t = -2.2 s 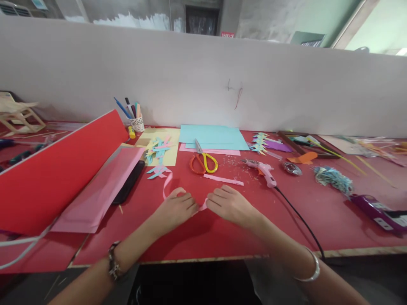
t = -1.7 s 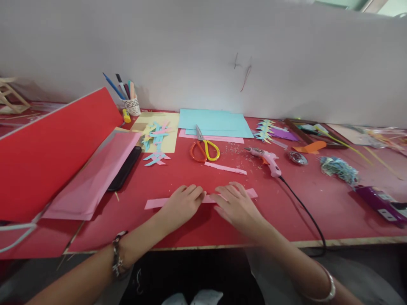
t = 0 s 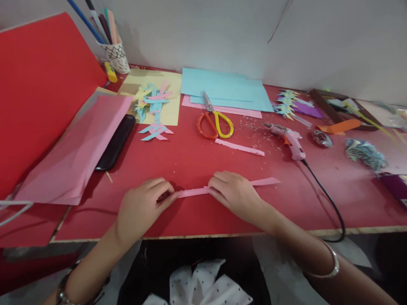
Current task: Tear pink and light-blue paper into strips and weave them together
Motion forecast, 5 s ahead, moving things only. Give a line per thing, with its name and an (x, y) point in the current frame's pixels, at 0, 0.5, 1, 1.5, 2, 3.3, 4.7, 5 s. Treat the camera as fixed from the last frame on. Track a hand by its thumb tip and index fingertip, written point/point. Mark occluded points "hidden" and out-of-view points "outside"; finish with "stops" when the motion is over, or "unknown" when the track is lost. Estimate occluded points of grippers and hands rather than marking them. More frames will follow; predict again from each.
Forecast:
long pink paper strip: (200, 191) (199, 192) (199, 190) (199, 190) (199, 190) (210, 187) stops
left hand: (180, 190)/(169, 199) (180, 191)/(168, 198) (178, 190)/(166, 197) (167, 192)/(158, 198) (161, 193)/(150, 199) (213, 224)/(211, 193) stops
right hand: (207, 189)/(212, 192) (205, 189)/(211, 193) (205, 187)/(210, 190) (204, 186)/(210, 191) (204, 187)/(210, 190) (229, 185)/(231, 189) (249, 182)/(254, 189) (250, 181)/(256, 188)

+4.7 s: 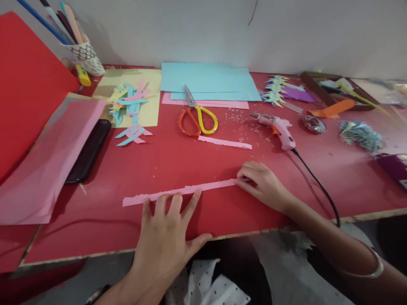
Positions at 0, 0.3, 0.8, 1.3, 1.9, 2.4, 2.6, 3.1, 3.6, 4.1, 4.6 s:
long pink paper strip: (194, 189) (194, 189) (195, 188) (196, 187) (196, 186) (194, 187) (192, 187) (196, 186) (199, 153) (192, 171) (191, 155)
left hand: (200, 226)/(197, 190) (201, 228)/(197, 191) (199, 227)/(196, 190) (201, 225)/(197, 189) (193, 225)/(187, 191) (150, 237)/(144, 198) (136, 228)/(142, 199) (176, 190)/(175, 190) (179, 154)/(183, 160) (198, 169)/(189, 184) (182, 159)/(177, 176)
right hand: (235, 178)/(242, 185) (236, 177)/(244, 184) (250, 173)/(256, 181) (272, 175)/(262, 164) (208, 223)/(205, 183) (240, 203)/(236, 174) (244, 193)/(236, 173) (209, 185)/(206, 186) (204, 146)/(205, 153) (197, 169)/(199, 173) (228, 148)/(231, 152)

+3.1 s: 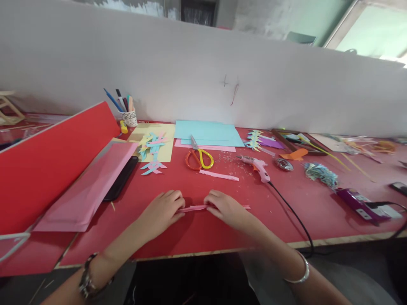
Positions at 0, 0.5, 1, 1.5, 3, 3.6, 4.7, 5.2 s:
long pink paper strip: (196, 208) (200, 181) (194, 195) (195, 183) (195, 188) (203, 178) (199, 177) (197, 171)
left hand: (182, 210)/(181, 211) (186, 181)/(188, 187) (200, 191)/(192, 204) (189, 184)/(184, 197) (188, 181)/(184, 191) (169, 161)/(170, 163) (185, 175)/(178, 184) (174, 167)/(166, 178)
right hand: (207, 206)/(204, 208) (204, 176)/(204, 182) (198, 194)/(199, 197) (220, 179)/(222, 181) (198, 187)/(202, 196) (210, 179)/(214, 188) (220, 179)/(220, 183) (224, 171)/(224, 176)

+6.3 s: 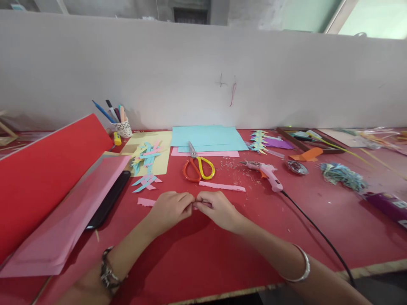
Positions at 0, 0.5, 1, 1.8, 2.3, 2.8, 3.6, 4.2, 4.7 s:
long pink paper strip: (194, 204) (193, 187) (191, 177) (198, 205) (193, 187) (193, 189) (191, 195) (192, 173) (155, 176)
left hand: (189, 199)/(187, 208) (167, 185)/(167, 192) (153, 172)/(155, 175) (194, 199)/(190, 210) (176, 186)/(169, 196) (177, 187)/(173, 196) (178, 189)/(177, 198) (146, 175)/(144, 180) (165, 176)/(176, 174)
right hand: (196, 205)/(201, 211) (213, 183)/(219, 191) (221, 180)/(224, 187) (210, 201)/(211, 208) (228, 181)/(228, 188) (228, 176)/(224, 177) (205, 192)/(211, 200) (230, 169)/(235, 178) (201, 198)/(202, 206)

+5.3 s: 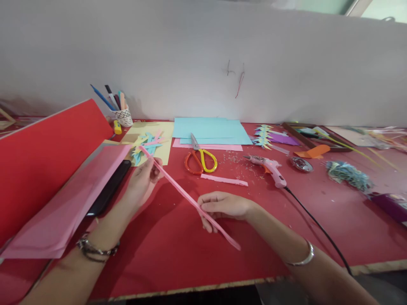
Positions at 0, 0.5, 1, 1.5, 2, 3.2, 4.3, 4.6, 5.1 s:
long pink paper strip: (189, 198) (219, 239) (216, 243) (213, 243) (213, 240) (200, 232) (207, 224) (204, 217) (206, 208)
left hand: (157, 154)/(160, 166) (221, 188)/(214, 203) (210, 174)/(208, 185) (208, 172)/(205, 185) (211, 175)/(209, 190) (206, 174)/(206, 189) (211, 179)/(212, 196) (206, 176)/(206, 193) (209, 178)/(209, 196)
right hand: (200, 205)/(204, 215) (215, 171)/(216, 180) (209, 176)/(215, 186) (207, 177)/(213, 189) (212, 174)/(216, 185) (210, 175)/(215, 189) (212, 171)/(217, 185) (207, 176)/(214, 189) (209, 175)/(215, 188)

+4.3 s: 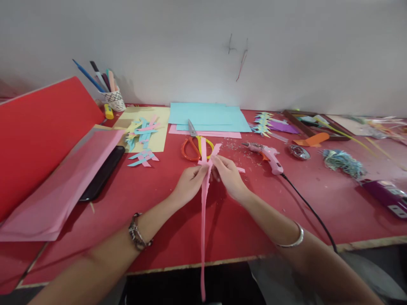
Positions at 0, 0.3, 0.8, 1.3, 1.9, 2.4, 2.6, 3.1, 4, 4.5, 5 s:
long pink paper strip: (203, 208) (200, 202) (202, 193) (202, 185) (202, 175) (206, 170) (204, 168) (206, 167) (207, 164) (208, 163) (205, 166)
left hand: (209, 165)/(209, 181) (204, 162)/(203, 179) (206, 164)/(206, 181) (207, 164)/(208, 181) (203, 161)/(201, 178) (206, 165)/(206, 179) (201, 161)/(199, 176) (206, 163)/(207, 181) (206, 163)/(205, 179) (206, 163)/(208, 179) (205, 160)/(205, 178)

